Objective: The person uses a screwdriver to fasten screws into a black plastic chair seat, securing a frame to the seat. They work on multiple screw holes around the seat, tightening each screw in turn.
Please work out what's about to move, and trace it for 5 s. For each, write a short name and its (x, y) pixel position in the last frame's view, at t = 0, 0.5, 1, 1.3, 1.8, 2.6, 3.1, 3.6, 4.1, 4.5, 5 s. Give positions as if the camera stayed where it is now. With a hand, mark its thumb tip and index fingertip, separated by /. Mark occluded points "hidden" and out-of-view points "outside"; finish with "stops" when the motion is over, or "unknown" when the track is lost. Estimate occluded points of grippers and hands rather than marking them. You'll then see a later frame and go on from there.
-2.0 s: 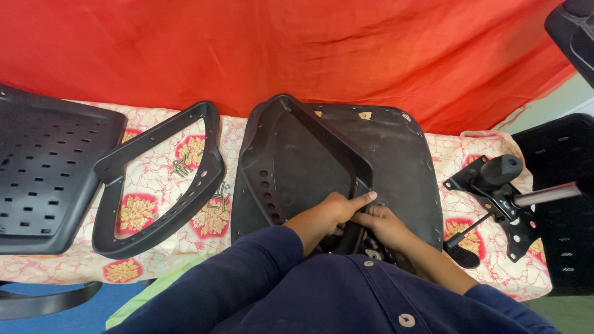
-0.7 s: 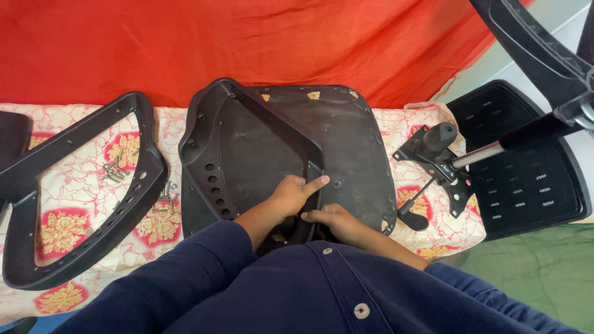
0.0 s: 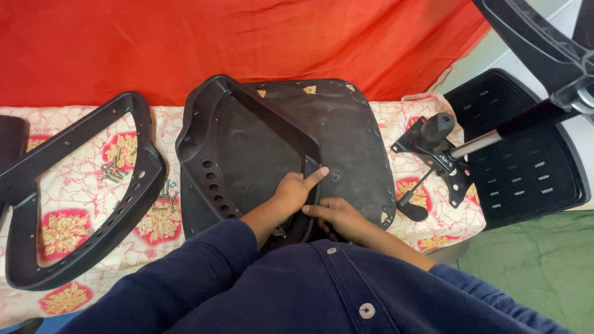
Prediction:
black-handled screwdriver: hidden (372, 153) (320, 122) (311, 118) (304, 119) (301, 128) (300, 133) (304, 129) (306, 130) (297, 145) (306, 132)
left hand: (328, 171)/(309, 193) (328, 178)/(321, 190) (328, 178)/(316, 194) (328, 178)/(314, 194) (327, 178)/(313, 193) (329, 179)/(310, 197) (329, 180)/(312, 197) (327, 180)/(318, 197) stops
right hand: (306, 207)/(317, 219) (394, 114)/(385, 131) (335, 76)/(323, 90) (320, 73)/(311, 85) (309, 73)/(302, 84) (283, 82)/(293, 97) (304, 97)/(297, 105) (311, 90)/(295, 102) (314, 96)/(290, 108) (285, 114)/(298, 119) (314, 99)/(298, 111)

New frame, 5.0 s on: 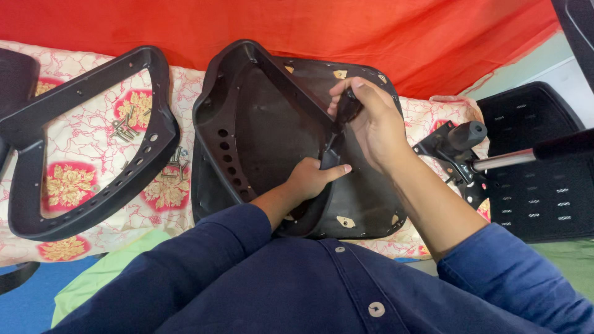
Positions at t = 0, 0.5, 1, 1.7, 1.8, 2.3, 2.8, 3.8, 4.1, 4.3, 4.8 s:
black-handled screwdriver: (343, 115) (345, 123) (336, 123) (349, 119) (350, 124) (362, 120) (348, 121) (363, 118) (362, 118) (354, 123) (358, 121)
right hand: (359, 81)/(338, 91) (346, 78)/(351, 90) (339, 96)/(342, 98) (364, 89)/(354, 94) (359, 95)/(368, 102) (388, 93)/(361, 100) (348, 89)/(360, 99) (383, 85)/(374, 98) (372, 81)/(361, 96) (370, 88)/(342, 106) (380, 94)/(358, 99)

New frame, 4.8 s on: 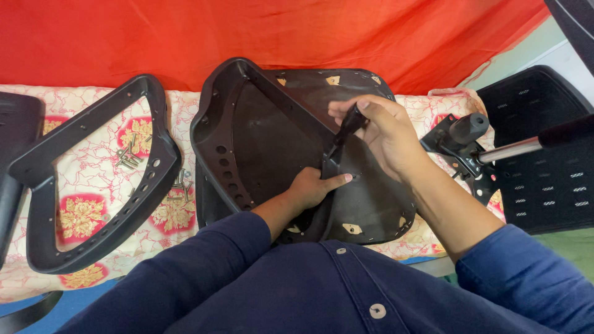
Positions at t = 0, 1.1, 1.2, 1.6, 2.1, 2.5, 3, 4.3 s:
black-handled screwdriver: (347, 128) (344, 125) (336, 132) (340, 138) (351, 137) (343, 139) (335, 134) (384, 204)
left hand: (348, 179)/(337, 188) (344, 181)/(330, 169) (344, 184)/(336, 181) (341, 193)/(336, 183) (343, 185)/(332, 180) (341, 182)/(334, 182) (338, 194)/(333, 180) (297, 195)/(294, 175)
right hand: (365, 100)/(345, 107) (359, 101)/(339, 110) (344, 108)/(331, 114) (347, 113)/(346, 116) (349, 100)/(352, 129) (348, 109)/(341, 134) (344, 110)/(324, 118) (370, 158)/(365, 169)

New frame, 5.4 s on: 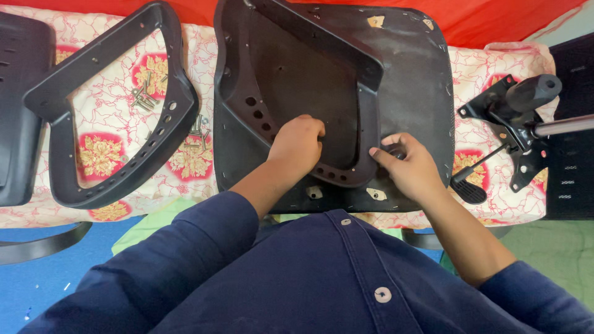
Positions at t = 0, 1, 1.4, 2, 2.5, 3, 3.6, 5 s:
black-handled screwdriver: (394, 152) (411, 176) (394, 172) stops
left hand: (315, 143)/(320, 137) (317, 141)/(319, 141) (322, 139)/(321, 138) (323, 145)/(324, 143) (328, 143)/(328, 142) (361, 135)/(357, 127) (367, 135)/(363, 133) (366, 132)/(361, 132)
right hand: (373, 152)/(383, 146) (384, 140)/(379, 147) (378, 141)/(371, 144) (367, 144)/(363, 143) (368, 146)/(364, 145) (378, 145)/(373, 142) stops

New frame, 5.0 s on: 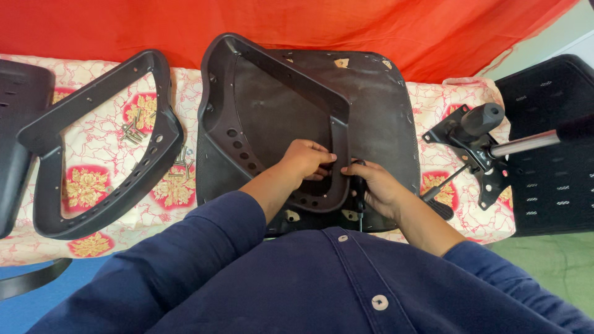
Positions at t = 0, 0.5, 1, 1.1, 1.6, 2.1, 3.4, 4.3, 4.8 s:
black-handled screwdriver: (359, 193) (359, 193) (414, 146) (414, 130) (381, 120) (371, 119) (353, 119) (359, 125) (364, 111)
small metal screw: (334, 161) hidden hidden hidden (344, 153) (341, 155) (336, 159) hidden hidden
right hand: (345, 169)/(338, 167) (344, 167)/(338, 167) (438, 102)/(428, 123) (457, 88)/(437, 107) (410, 80)/(395, 96) (394, 80)/(382, 93) (362, 73)/(345, 92) (359, 88)/(366, 100) (384, 78)/(355, 86)

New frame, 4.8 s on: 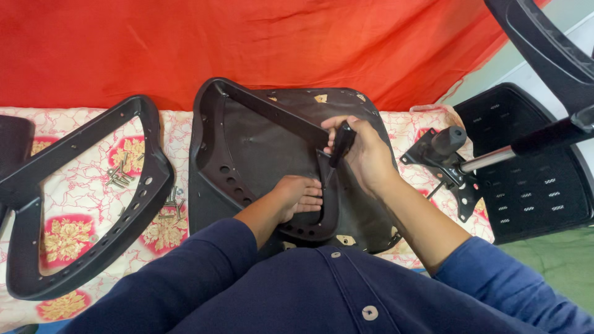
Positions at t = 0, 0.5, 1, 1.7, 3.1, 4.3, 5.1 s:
black-handled screwdriver: (339, 149) (343, 161) (344, 157) (350, 154) (355, 162) (349, 164) (359, 160)
right hand: (353, 120)/(329, 127) (343, 123)/(343, 137) (350, 126)/(344, 136) (364, 121)/(353, 133) (377, 137)/(364, 139) (360, 137)/(351, 144) (347, 166)/(368, 141)

